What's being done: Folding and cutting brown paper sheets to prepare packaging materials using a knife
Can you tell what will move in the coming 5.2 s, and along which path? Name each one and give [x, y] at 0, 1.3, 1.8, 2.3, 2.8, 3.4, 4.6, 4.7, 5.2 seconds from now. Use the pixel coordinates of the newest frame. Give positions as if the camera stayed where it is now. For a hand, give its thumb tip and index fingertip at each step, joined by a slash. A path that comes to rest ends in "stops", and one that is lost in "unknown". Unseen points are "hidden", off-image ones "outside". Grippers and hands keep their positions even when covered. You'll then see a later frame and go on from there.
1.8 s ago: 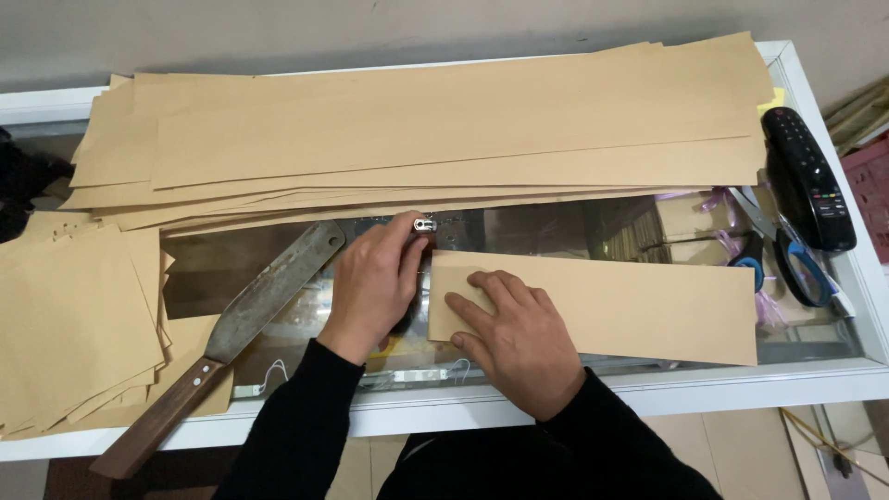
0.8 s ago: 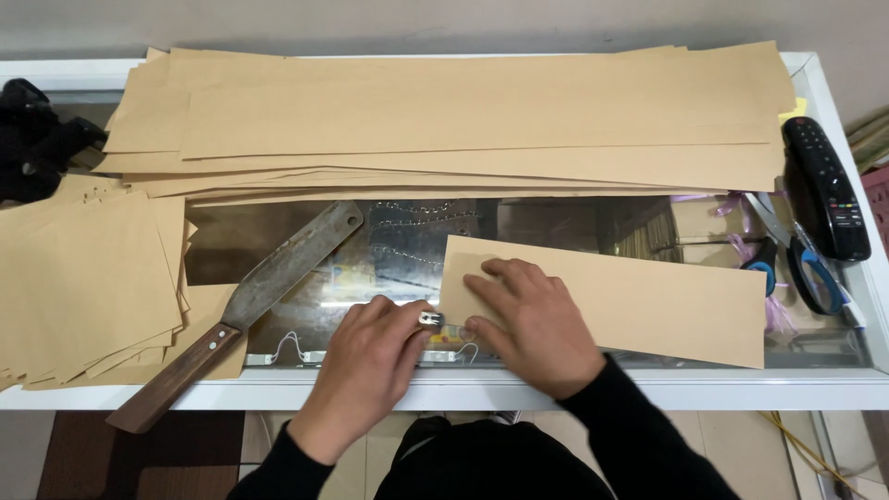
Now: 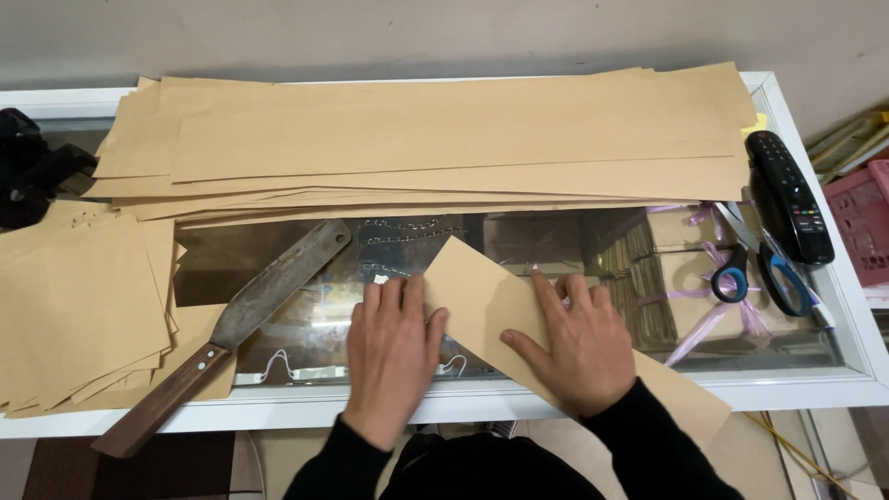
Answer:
large knife with wooden handle: [232, 331] [232, 331] [260, 336] [364, 318] [385, 313] [456, 290] [451, 292] [448, 293] [418, 304]
folded brown paper sheet: [569, 340] [549, 348] [575, 336] [593, 333] [592, 333] [570, 334] [567, 337] [568, 338] [586, 339]
left hand: [444, 310]/[421, 284] [310, 320]/[290, 300] [261, 368]/[227, 331] [352, 356]/[327, 317] [382, 346]/[353, 309] [448, 318]/[426, 281] [447, 322]/[425, 284] [442, 325]/[422, 283] [414, 338]/[391, 294]
right hand: [502, 333]/[536, 274] [541, 330]/[539, 345] [576, 297]/[564, 310] [602, 297]/[590, 308] [596, 301]/[592, 312] [572, 320]/[564, 328] [561, 323]/[562, 341] [565, 323]/[560, 337] [583, 322]/[574, 333]

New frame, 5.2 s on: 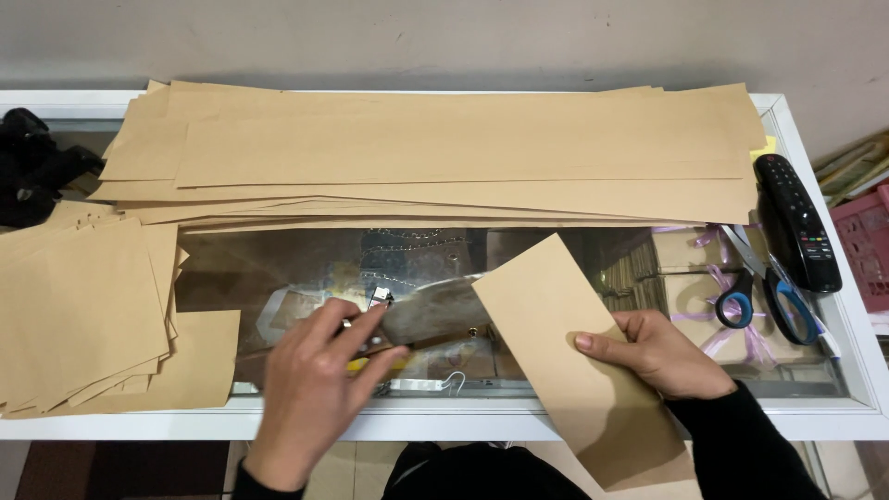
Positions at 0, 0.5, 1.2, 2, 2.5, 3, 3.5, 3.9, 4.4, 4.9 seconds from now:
large knife with wooden handle: [410, 319] [433, 316] [439, 320] [257, 285] [244, 294] stops
folded brown paper sheet: [581, 358] [570, 364] [559, 372] [558, 346] [526, 277] [438, 264] [391, 264] [386, 281] [394, 273] [474, 312]
left hand: [406, 352]/[384, 307] [424, 346]/[407, 301] [437, 352]/[416, 308] [269, 321]/[228, 301] [299, 314]/[279, 289] [416, 284]/[465, 304] [325, 272]/[343, 228] [286, 268]/[292, 219] [290, 285]/[297, 292] [415, 313]/[408, 251]
right hand: [578, 341]/[569, 351] [566, 355]/[560, 365] [560, 374]/[544, 372] [538, 312]/[548, 306] [532, 239]/[519, 217] [478, 341]/[462, 273] [554, 317]/[508, 291] [512, 315]/[483, 268] [572, 292]/[561, 307] [580, 325]/[577, 345]

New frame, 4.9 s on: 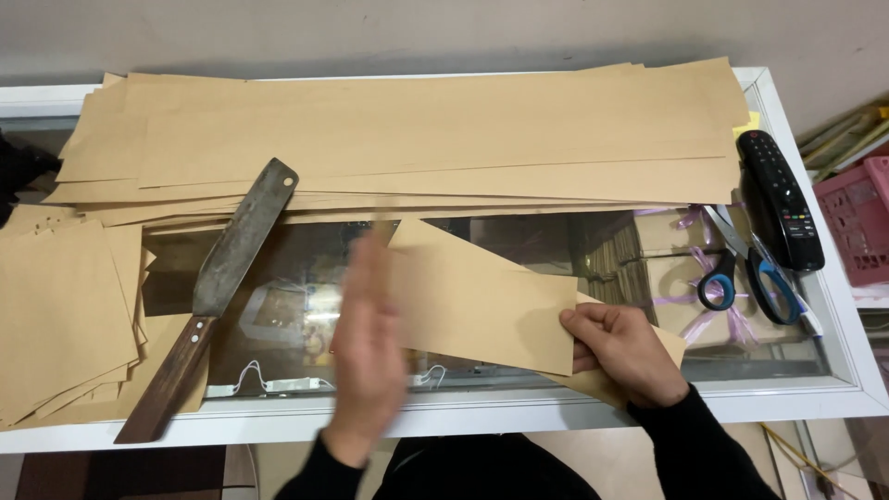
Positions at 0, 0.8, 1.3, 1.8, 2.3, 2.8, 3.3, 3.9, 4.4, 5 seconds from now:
red lighter: [348, 320] [348, 320] [348, 320] [348, 320] [348, 320] [348, 320] [348, 320] [348, 320] [354, 315] [407, 277]
folded brown paper sheet: [451, 306] [497, 307] [498, 311] [496, 315] [498, 315] [497, 314] [497, 316] [488, 315] [484, 313] [488, 308]
left hand: [386, 311]/[376, 247] [565, 377]/[545, 305] [454, 336]/[444, 278] [452, 335]/[447, 279] [452, 334]/[447, 281] [450, 333]/[447, 280] [449, 335]/[446, 282] [429, 330]/[430, 282] [358, 330]/[353, 305] [411, 290]/[416, 275]
right hand: [562, 314]/[559, 335] [557, 316]/[560, 336] [560, 314]/[570, 342] [562, 314]/[580, 343] [563, 315]/[577, 344] [561, 314]/[582, 342] [569, 306]/[593, 332] [433, 341]/[429, 295] [413, 360]/[418, 315] [410, 361]/[415, 311]

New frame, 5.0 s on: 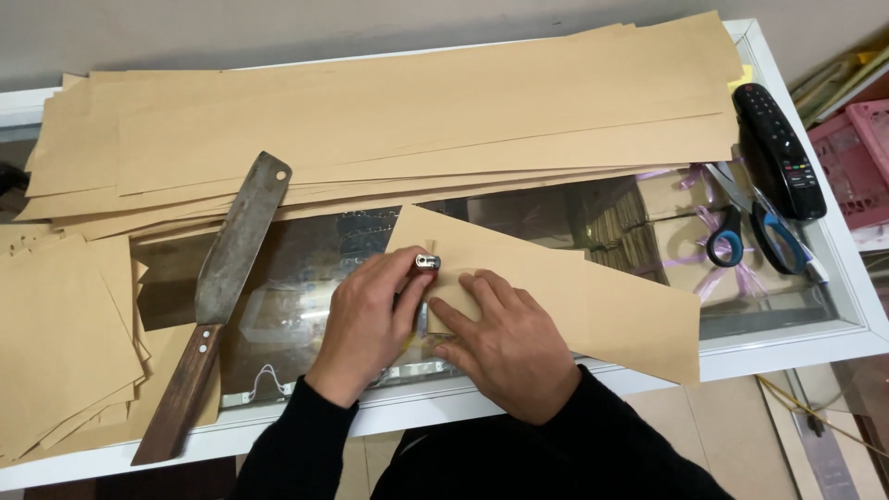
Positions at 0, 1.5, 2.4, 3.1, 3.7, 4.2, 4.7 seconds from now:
red lighter: [424, 265] [418, 343] [382, 341] [387, 347] [390, 390] stops
large knife with wooden handle: [217, 303] [217, 303] [217, 303] [217, 303] [217, 303] [219, 308] [314, 314]
folded brown paper sheet: [507, 289] [508, 298] [501, 290] [500, 274] [490, 337] [518, 303] [558, 285]
left hand: [427, 278]/[430, 263] [421, 348]/[422, 326] [384, 345]/[363, 306] [401, 331]/[384, 292] [409, 314]/[412, 323] [234, 336]/[170, 313] [316, 367]/[277, 336]
right hand: [432, 351]/[433, 300] [442, 347]/[444, 298] [467, 314]/[482, 243] [501, 269]/[512, 241] [506, 351]/[490, 346] [528, 311]/[517, 318] [570, 290]/[555, 295]

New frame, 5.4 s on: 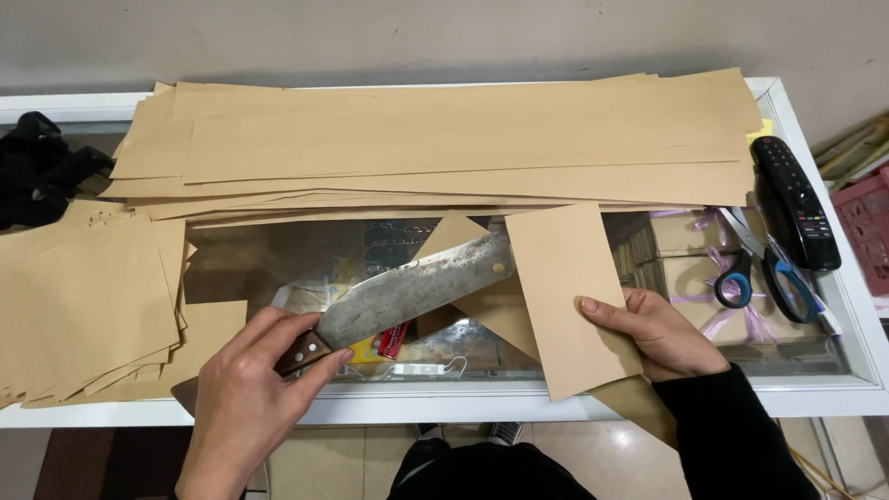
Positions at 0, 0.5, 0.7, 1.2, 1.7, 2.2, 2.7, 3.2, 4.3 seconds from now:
large knife with wooden handle: [358, 314] [355, 317] [360, 316] [433, 307] [428, 305] [386, 321] [437, 315] [416, 322] [436, 312]
folded brown paper sheet: [575, 300] [572, 302] [569, 306] [534, 318] [540, 323] [561, 323] [543, 336] [574, 335] [571, 340]
left hand: [347, 358]/[317, 316] [345, 360]/[315, 318] [347, 360]/[321, 320] [428, 342]/[400, 302] [423, 337]/[396, 297] [382, 359]/[356, 316] [433, 345]/[407, 306] [417, 356]/[390, 311] [436, 345]/[410, 302]
right hand: [584, 305]/[570, 312] [583, 307]/[570, 314] [579, 312]/[565, 317] [544, 325]/[532, 335] [551, 330]/[539, 336] [568, 328]/[559, 339] [553, 342]/[544, 354] [585, 340]/[581, 356] [582, 348]/[567, 352]

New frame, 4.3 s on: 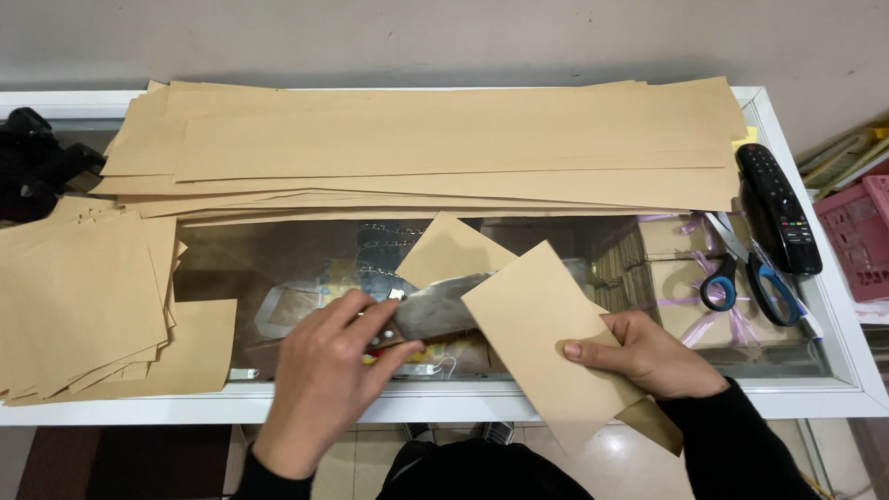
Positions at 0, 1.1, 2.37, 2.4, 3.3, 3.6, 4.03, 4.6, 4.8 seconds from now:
red lighter: [394, 297] [394, 297] [394, 297] [394, 297] [394, 297] [394, 297] [394, 297] [346, 296] [328, 289]
large knife with wooden handle: [421, 314] [373, 317] [264, 305] stops
folded brown paper sheet: [556, 343] [538, 369] [303, 290] [293, 294] [61, 300] [67, 294] stops
brown paper strip: [456, 254] [456, 254] [456, 254] [456, 254] [456, 254] [456, 254] [456, 254] [543, 298] [548, 295]
left hand: [420, 346]/[396, 304] [362, 349]/[339, 308] [231, 357]/[183, 299] [221, 358]/[174, 302] [78, 279]/[46, 251] [85, 278]/[50, 248] [14, 294]/[12, 287] [377, 338]/[373, 311] [361, 321]/[348, 290]
right hand: [566, 351]/[552, 355] [552, 371]/[534, 369] [319, 296]/[313, 307] [312, 299]/[304, 319] [315, 309]/[303, 311] [387, 286]/[372, 277] [523, 293]/[547, 255] [533, 331]/[565, 268] [528, 327]/[560, 268]

